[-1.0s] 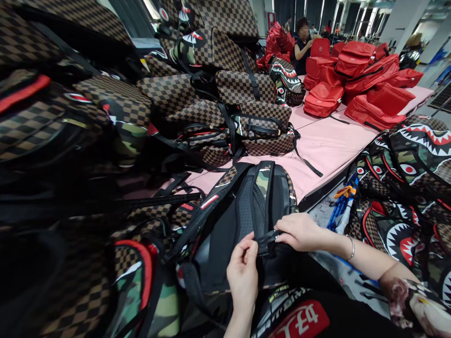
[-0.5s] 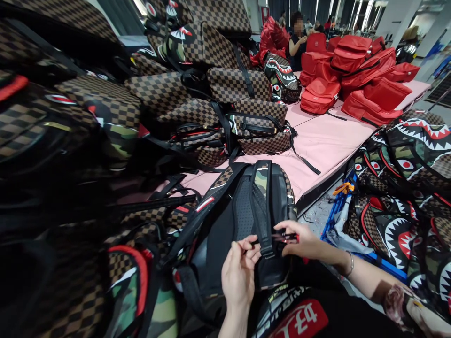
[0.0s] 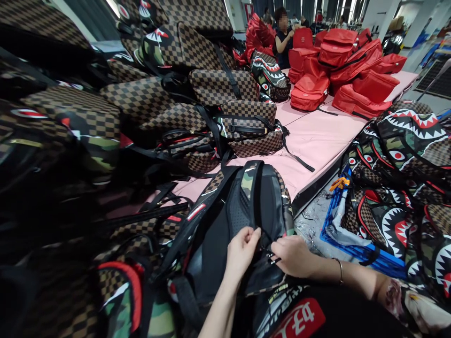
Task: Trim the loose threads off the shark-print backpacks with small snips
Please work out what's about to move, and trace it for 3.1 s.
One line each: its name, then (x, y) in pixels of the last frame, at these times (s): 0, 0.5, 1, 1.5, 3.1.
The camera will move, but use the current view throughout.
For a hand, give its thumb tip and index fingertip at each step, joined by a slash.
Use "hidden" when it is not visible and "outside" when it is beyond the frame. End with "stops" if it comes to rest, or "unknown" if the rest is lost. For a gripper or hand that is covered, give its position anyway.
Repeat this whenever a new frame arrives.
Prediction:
small thread snips: (273, 258) (279, 230) (276, 233) (274, 233) (282, 262)
left hand: (261, 230)/(254, 242) (254, 232)/(248, 236) (255, 231)/(250, 236) (259, 231)/(253, 237) (217, 274)/(224, 273)
right hand: (274, 259)/(275, 256) (279, 231)/(276, 227) (276, 235)/(274, 231) (273, 236)/(271, 232) (276, 271)/(279, 266)

